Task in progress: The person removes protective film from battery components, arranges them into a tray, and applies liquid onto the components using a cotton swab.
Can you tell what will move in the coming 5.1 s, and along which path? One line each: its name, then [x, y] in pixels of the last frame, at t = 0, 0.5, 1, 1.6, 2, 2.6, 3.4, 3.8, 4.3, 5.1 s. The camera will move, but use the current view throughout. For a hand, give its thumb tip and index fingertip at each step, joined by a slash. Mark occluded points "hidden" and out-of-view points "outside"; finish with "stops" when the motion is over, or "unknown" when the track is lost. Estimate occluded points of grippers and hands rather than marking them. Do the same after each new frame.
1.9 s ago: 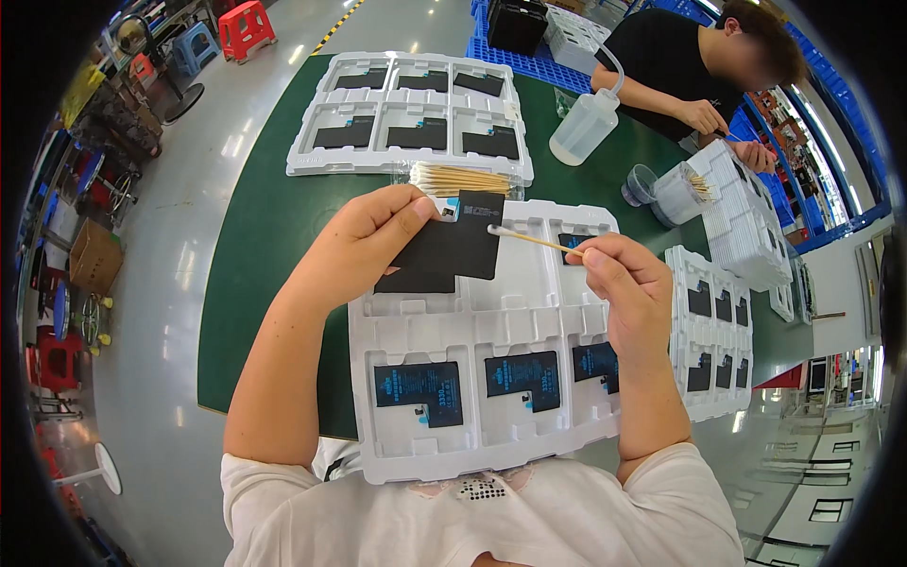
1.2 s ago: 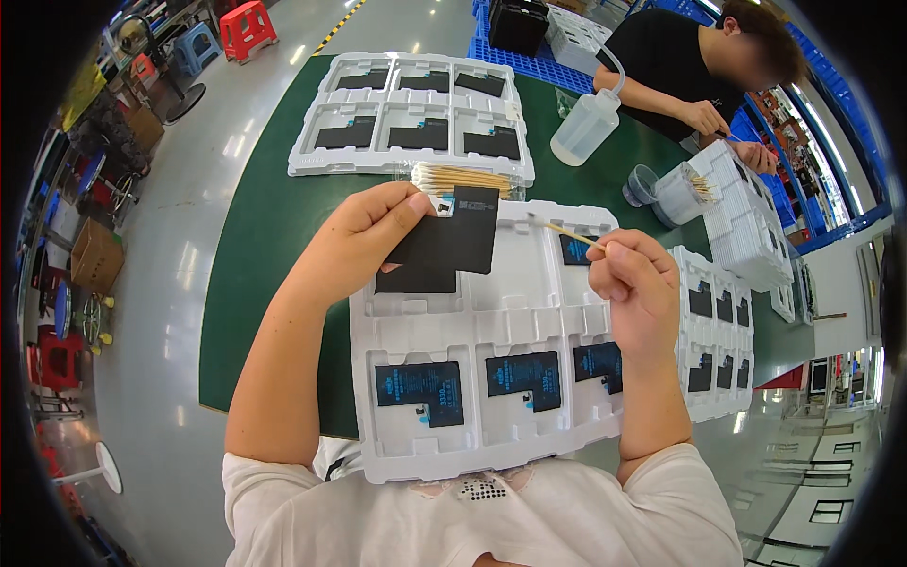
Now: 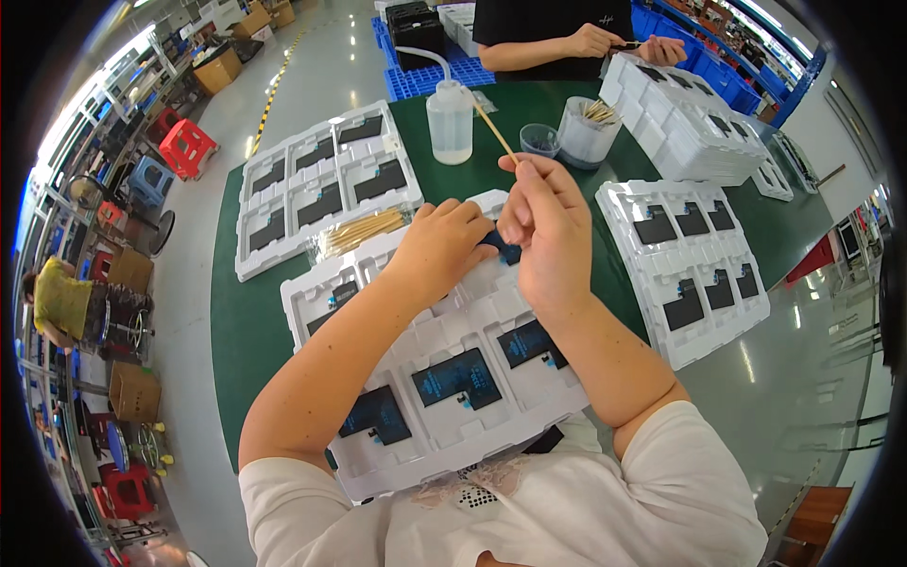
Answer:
wooden cotton swab: [496, 132] [497, 127] [489, 129] [403, 258] [400, 277] [398, 298] [403, 286] [405, 283] [407, 304] [411, 262]
black L-shaped battery: [502, 244] [499, 245] [438, 215] [349, 299] [360, 300] [358, 300] [368, 304] [370, 305] [368, 303] [364, 300]
left hand: [485, 253]/[483, 237] [484, 258]/[486, 237] [405, 209]/[417, 218] [308, 275]/[326, 298] [318, 281]/[334, 307] stops
right hand: [527, 167]/[505, 166] [529, 165]/[507, 167] [520, 169]/[500, 172] [437, 265]/[433, 266] [433, 279]/[423, 274] [431, 287]/[422, 287] [438, 286]/[433, 285] [438, 284]/[434, 284] [438, 292]/[435, 292] [440, 265]/[436, 267]

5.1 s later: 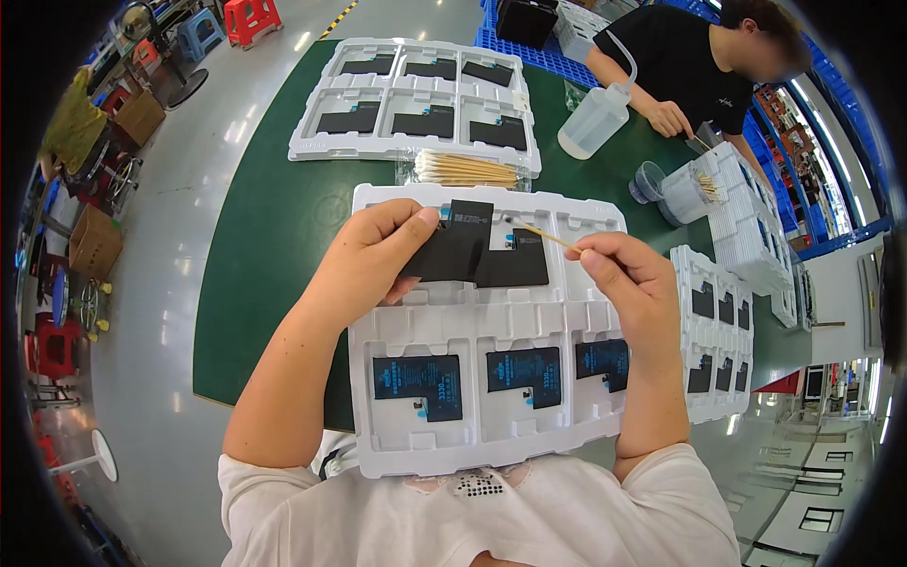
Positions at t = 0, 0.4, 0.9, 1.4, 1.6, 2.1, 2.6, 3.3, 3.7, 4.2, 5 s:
wooden cotton swab: [550, 237] [529, 248] [518, 262] [551, 232] [544, 236] [556, 240] [541, 251] [665, 184] [716, 182] [703, 183] [685, 184]
black L-shaped battery: [451, 247] [453, 248] [452, 247] [453, 248] [453, 250] [456, 248] [453, 244] [512, 233] [598, 241] [593, 262] [584, 268]
left hand: [431, 209]/[429, 248] [433, 211]/[432, 245] [429, 207]/[427, 248] [430, 209]/[434, 245] [430, 210]/[435, 246] [430, 207]/[435, 243] [426, 207]/[433, 235] [491, 232]/[494, 213] [587, 233]/[572, 212] [577, 259]/[558, 243] [517, 319]/[528, 304]
right hand: [585, 257]/[572, 255] [571, 264]/[559, 262] [561, 279]/[551, 278] [591, 257]/[575, 250] [585, 259]/[569, 253] [592, 262]/[577, 254] [584, 267]/[568, 262] [679, 233]/[667, 218] [715, 228]/[706, 208] [703, 225]/[691, 210] [690, 220]/[677, 205]

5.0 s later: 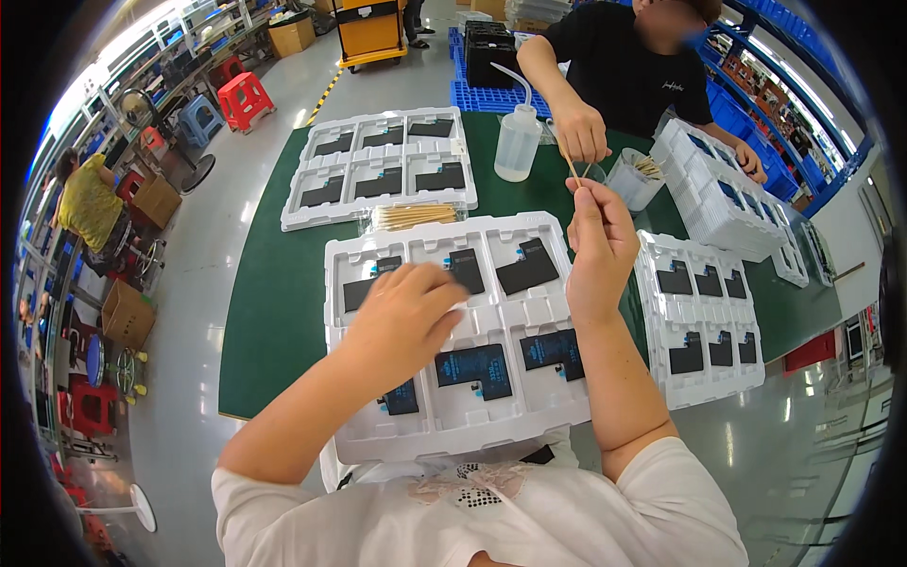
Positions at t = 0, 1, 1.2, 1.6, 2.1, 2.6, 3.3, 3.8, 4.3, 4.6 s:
wooden cotton swab: [570, 163] [523, 163] [510, 172] [471, 222] [474, 243] [465, 266] [471, 257] [469, 278] [474, 260] [477, 255]
black L-shaped battery: [401, 397] [399, 350] [398, 300] [428, 254] [433, 272] stops
left hand: [449, 318]/[455, 304] [361, 373]/[362, 361] [347, 295]/[359, 305] [381, 232]/[398, 256] [385, 245]/[398, 273] stops
right hand: [585, 192]/[572, 184] [549, 197]/[535, 189] [532, 205]/[518, 201] [498, 240]/[489, 240] [507, 252]/[493, 243] [505, 269]/[486, 260] [508, 263]/[492, 257] [508, 269]/[492, 266] [509, 262]/[495, 260] [511, 261]/[497, 258]

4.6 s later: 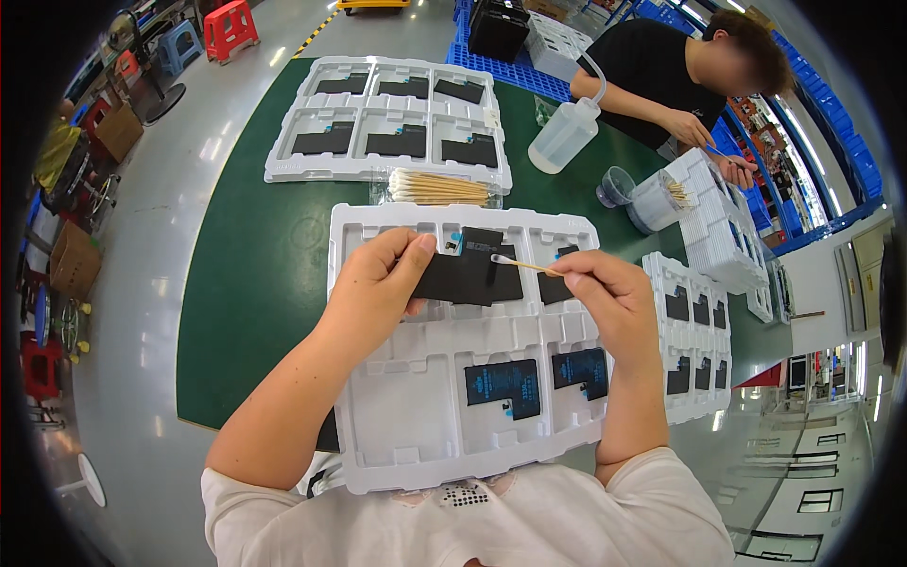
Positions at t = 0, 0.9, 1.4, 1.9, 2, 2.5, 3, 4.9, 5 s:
wooden cotton swab: [531, 265] [527, 278] [539, 268] [540, 259] [536, 264] [519, 291] [560, 251] [562, 213] [558, 213]
right hand: [570, 281]/[555, 274] [571, 288]/[556, 283] [580, 284]/[566, 278] [583, 279]/[566, 272] [580, 279]/[564, 272] [564, 296]/[548, 288] [599, 272]/[582, 261] [594, 238]/[570, 230] [590, 239]/[566, 231]

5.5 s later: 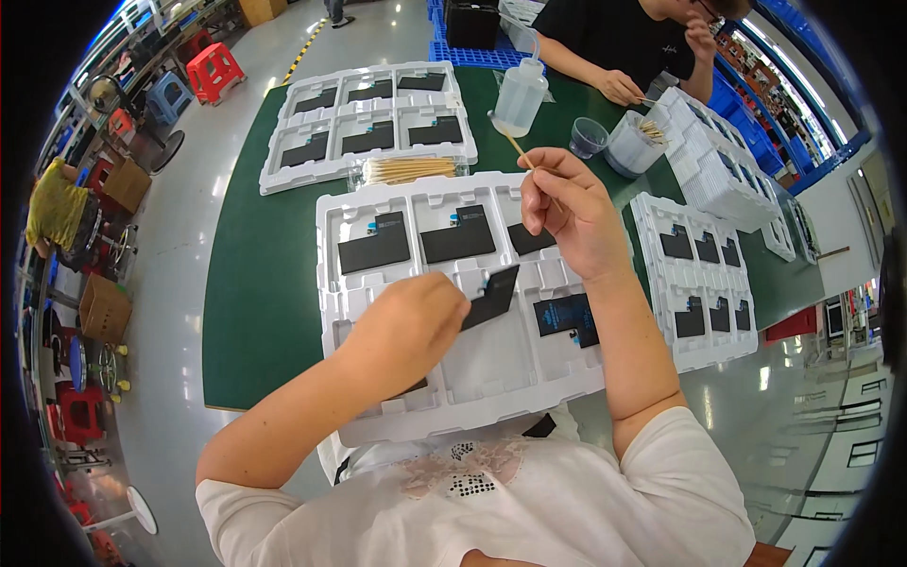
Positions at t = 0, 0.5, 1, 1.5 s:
wooden cotton swab: [519, 150] [491, 177] [485, 191] [472, 214]
black L-shaped battery: [489, 299] [417, 216] [426, 222] [416, 218]
left hand: [459, 318]/[459, 309] [365, 184]/[393, 212] [375, 192]/[397, 225] [366, 190]/[387, 222]
right hand: [543, 171]/[524, 166] [522, 198]/[504, 187] [515, 210]/[500, 192] [510, 228]/[493, 210]

